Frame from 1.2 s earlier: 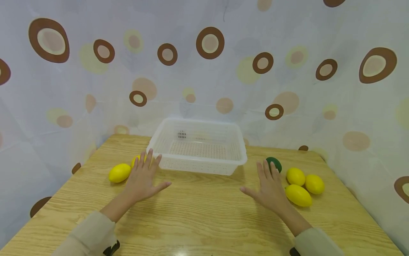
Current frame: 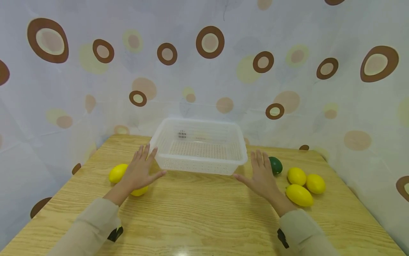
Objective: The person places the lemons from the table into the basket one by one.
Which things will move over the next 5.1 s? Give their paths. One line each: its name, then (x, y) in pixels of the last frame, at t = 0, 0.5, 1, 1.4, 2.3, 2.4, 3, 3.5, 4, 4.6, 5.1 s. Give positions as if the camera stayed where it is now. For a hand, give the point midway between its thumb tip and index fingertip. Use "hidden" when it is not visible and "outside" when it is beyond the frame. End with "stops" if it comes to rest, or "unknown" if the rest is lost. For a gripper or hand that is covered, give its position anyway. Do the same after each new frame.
right hand: (246, 162) (241, 157) (237, 153) (235, 151) (228, 148) (228, 148) unknown

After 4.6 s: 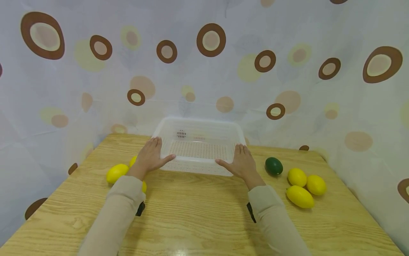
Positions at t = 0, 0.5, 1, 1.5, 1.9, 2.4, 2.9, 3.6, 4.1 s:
white plastic basket: (199, 146) hidden hidden hidden hidden (205, 147) (207, 148) (209, 148) (210, 148)

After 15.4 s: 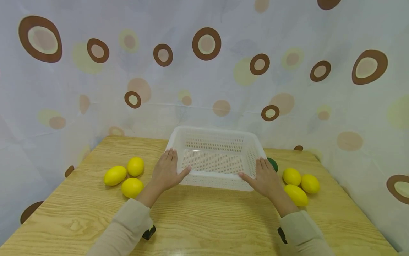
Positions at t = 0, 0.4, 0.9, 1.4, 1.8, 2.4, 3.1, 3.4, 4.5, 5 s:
white plastic basket: (216, 159) (216, 160) (217, 161) (217, 161) (217, 162) (217, 162) (218, 163) (218, 164) (219, 166) (220, 167)

